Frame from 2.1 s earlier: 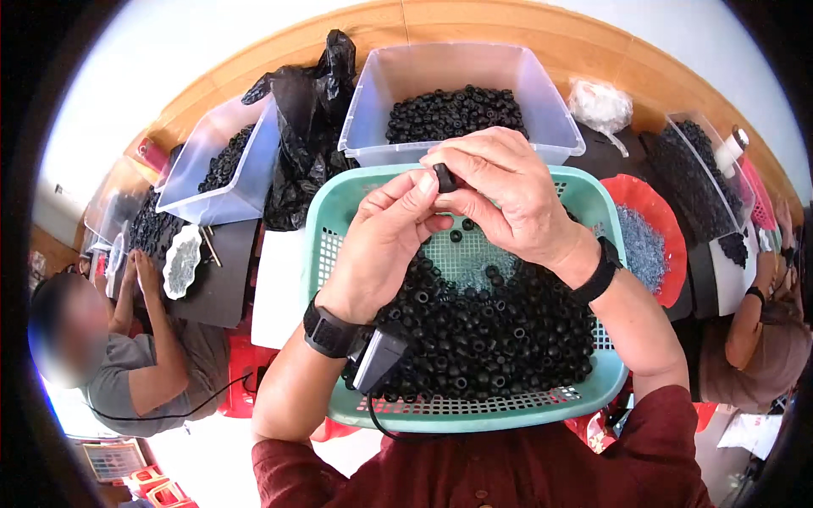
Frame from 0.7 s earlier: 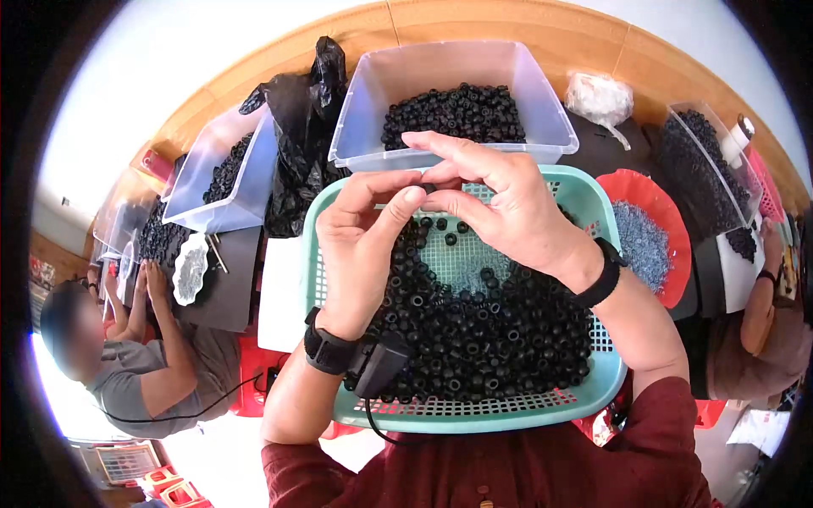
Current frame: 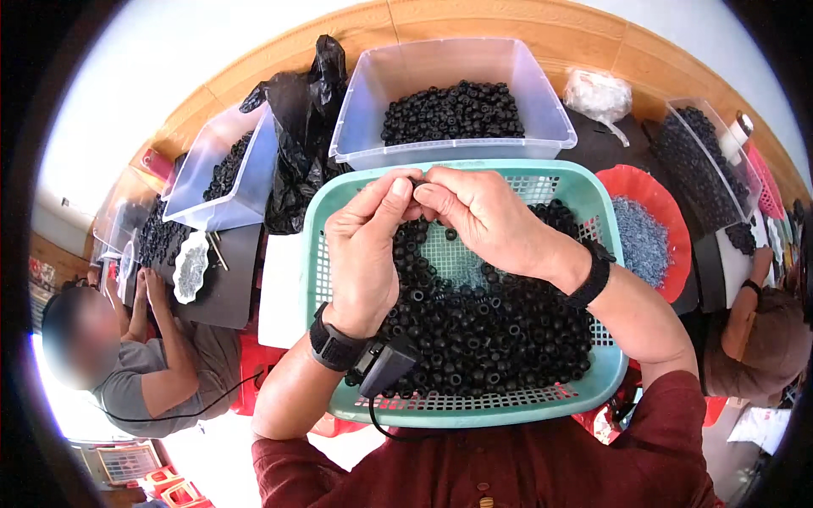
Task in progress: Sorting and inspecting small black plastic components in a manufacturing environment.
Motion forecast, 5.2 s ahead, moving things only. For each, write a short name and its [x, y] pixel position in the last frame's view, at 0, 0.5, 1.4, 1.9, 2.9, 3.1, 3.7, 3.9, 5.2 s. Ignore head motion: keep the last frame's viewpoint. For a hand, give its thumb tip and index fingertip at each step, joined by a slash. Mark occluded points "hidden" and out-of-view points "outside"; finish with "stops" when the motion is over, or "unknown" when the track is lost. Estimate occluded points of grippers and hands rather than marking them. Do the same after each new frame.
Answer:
black round plastic shell: [417, 184] [426, 173] [414, 186] [411, 183] hidden hidden [401, 195] [406, 197] [425, 205]
left hand: [404, 185]/[417, 171] [435, 205]/[418, 148] [423, 201]/[424, 155] [421, 198]/[420, 154] [413, 187]/[436, 192] [405, 188]/[431, 186] [389, 194]/[415, 183] [382, 192]/[402, 176] [401, 188]/[411, 184]
right hand: [421, 195]/[423, 200] [436, 164]/[438, 210] [438, 160]/[428, 213] [425, 185]/[419, 212] [441, 208]/[423, 178] [441, 212]/[422, 180] [426, 204]/[418, 187] [422, 209]/[426, 202] [441, 224]/[446, 211]

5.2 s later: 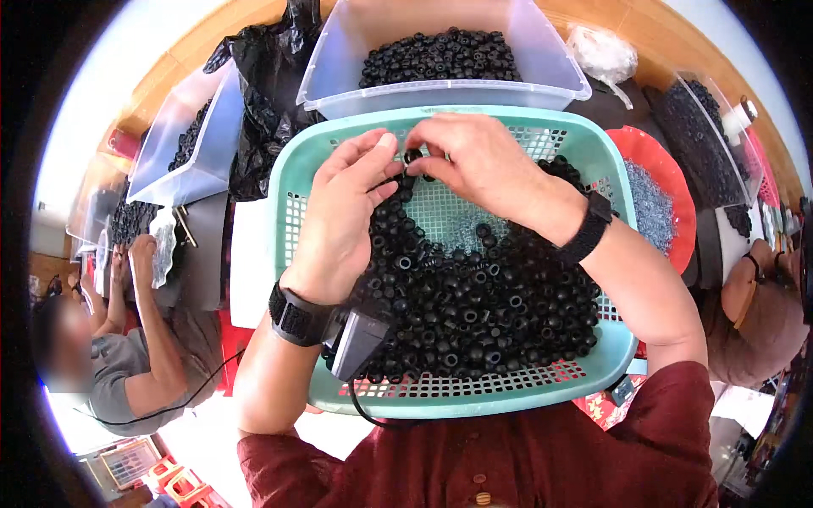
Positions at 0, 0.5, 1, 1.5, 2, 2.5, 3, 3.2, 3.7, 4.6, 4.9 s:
black round plastic shell: [412, 157] [362, 129] [378, 133] [386, 146] [391, 149] [396, 152] [401, 155] [395, 168] hidden hidden hidden
tiny translucent blue insert: hidden hidden hidden hidden [403, 130] [406, 122] [410, 113] [409, 114] [406, 117] hidden hidden
left hand: [384, 137]/[395, 133] [342, 115]/[370, 110] [355, 117]/[394, 117] [375, 123]/[404, 134] [397, 136]/[412, 140] [403, 140]/[410, 137] [395, 127]/[414, 145] [403, 133]/[414, 161] [403, 129]/[408, 134] [376, 163]/[384, 158] [394, 164]/[405, 162]
right hand: [431, 179]/[435, 164] [435, 174]/[436, 168] [435, 180]/[434, 174] [420, 170]/[426, 164] [421, 132]/[426, 122] [410, 130]/[429, 132] [426, 122]/[432, 118] [429, 122]/[440, 118] [416, 138]/[425, 142] [345, 147]/[351, 137] [356, 143]/[360, 130]

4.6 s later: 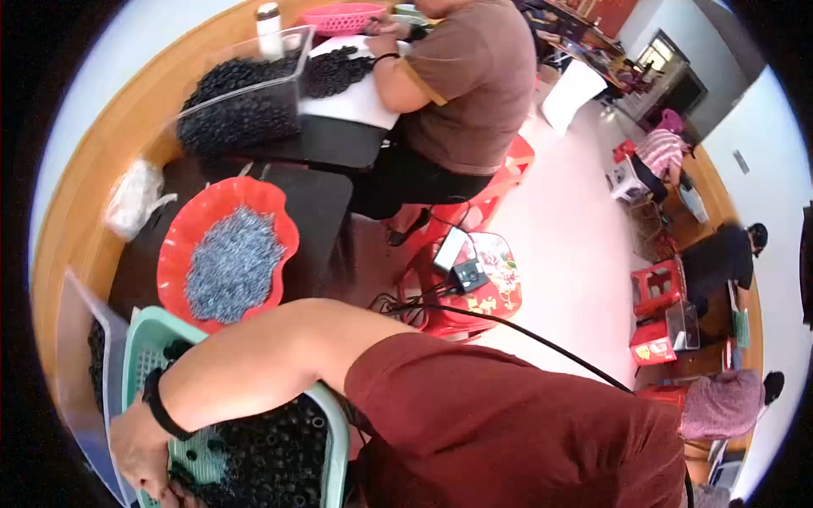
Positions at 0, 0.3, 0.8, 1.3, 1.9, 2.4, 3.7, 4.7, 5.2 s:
black round plastic shell: hidden hidden hidden hidden hidden [145, 462] [141, 462] [124, 473] [119, 484]
tiny translucent blue insert: hidden hidden hidden hidden hidden hidden [136, 459] [122, 470] [116, 481]
left hand: [160, 474]/[161, 459] [156, 477]/[157, 466] [153, 471]/[157, 463] [155, 470]/[153, 462] [157, 484]/[147, 472] [150, 473]/[134, 451] [143, 474]/[136, 457] [127, 487]/[117, 463] [126, 501]/[108, 472]

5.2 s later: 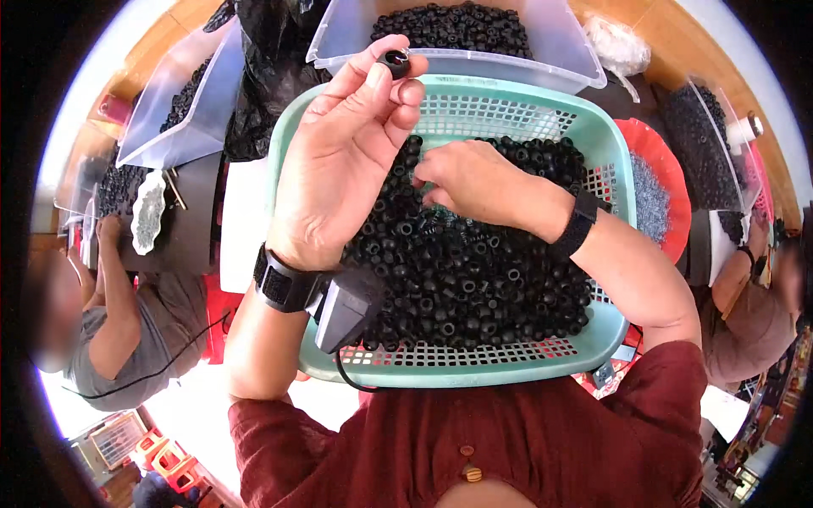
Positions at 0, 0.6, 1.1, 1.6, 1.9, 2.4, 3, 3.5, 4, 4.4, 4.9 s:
black round plastic shell: [395, 63] [402, 73] [411, 87] [420, 93] [433, 105] [441, 112] [436, 110] [439, 107] [433, 109] stops
small black plastic ring: hidden hidden [462, 68] [465, 65] [456, 81] [454, 101] [449, 92] [453, 84] [447, 94] [432, 100] [433, 97]
tiny translucent blue insert: [400, 58] [407, 65] [416, 82] [421, 89] hidden hidden hidden hidden hidden hidden hidden
left hand: [367, 73]/[401, 42] [379, 85]/[405, 48] [395, 95]/[411, 71] [407, 99]/[418, 78] [419, 107]/[431, 88] [431, 118]/[443, 102] [429, 115]/[434, 97] [422, 107]/[436, 93] unknown
right hand: [433, 199]/[432, 189] [429, 196]/[434, 184] [453, 77]/[463, 72] [461, 74]/[474, 61] [455, 92]/[461, 85] [461, 109]/[468, 99] [463, 100]/[474, 91] [466, 90]/[478, 79] [459, 106]/[465, 87] [440, 132]/[450, 101] [438, 119]/[449, 90]

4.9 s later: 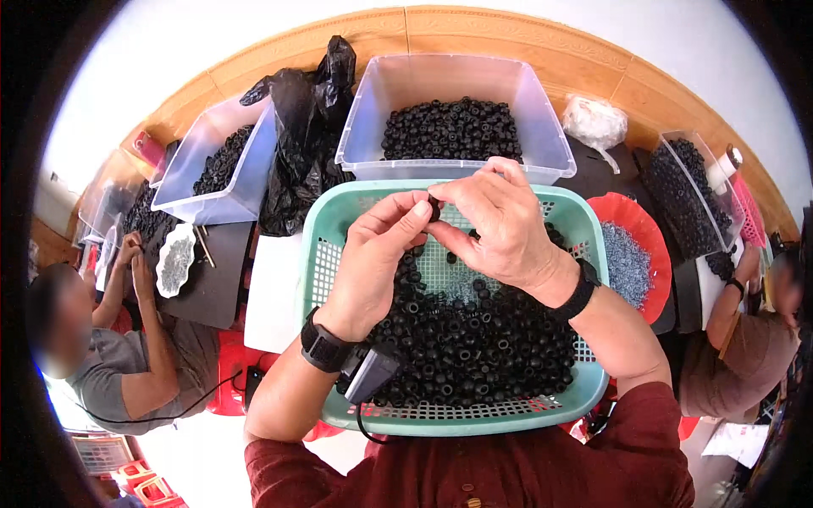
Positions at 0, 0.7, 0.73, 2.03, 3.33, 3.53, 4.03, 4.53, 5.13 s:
black round plastic shell: [432, 210] [428, 225] [428, 226] [433, 216] [433, 209] [432, 214] stops
small black plastic ring: [434, 203] hidden hidden [445, 221] [428, 199] hidden hidden hidden hidden
left hand: [421, 207]/[433, 197] [418, 213]/[434, 218] [417, 213]/[434, 219] [413, 212]/[441, 213] [421, 214]/[441, 209] [417, 205]/[438, 204] [419, 211]/[433, 209] [423, 214]/[439, 214] [418, 214]/[436, 201]
right hand: [438, 221]/[446, 200] [423, 235]/[435, 209] [423, 235]/[435, 209] [434, 233]/[447, 204] [443, 229]/[433, 190] [442, 230]/[427, 193] [438, 233]/[425, 190] [438, 240]/[430, 195] [443, 235]/[428, 193]

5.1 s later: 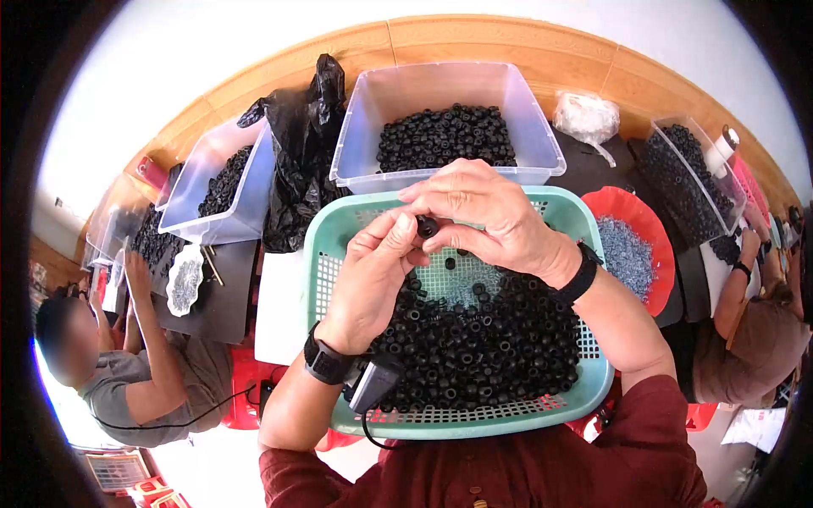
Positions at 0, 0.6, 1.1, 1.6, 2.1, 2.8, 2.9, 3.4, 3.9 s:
left hand: [409, 223]/[425, 210] [398, 210]/[426, 206] [396, 210]/[429, 212] [394, 211]/[423, 214] [397, 219]/[421, 197] [404, 220]/[416, 197] [405, 221]/[417, 199] [400, 219]/[411, 195] [404, 224]/[409, 202]
right hand: [435, 242]/[415, 203] [433, 223]/[423, 189] [432, 241]/[418, 210] [432, 237]/[416, 207] [436, 232]/[419, 205] [428, 230]/[423, 213] [429, 229]/[423, 215] [434, 230]/[429, 198] [436, 230]/[427, 203]

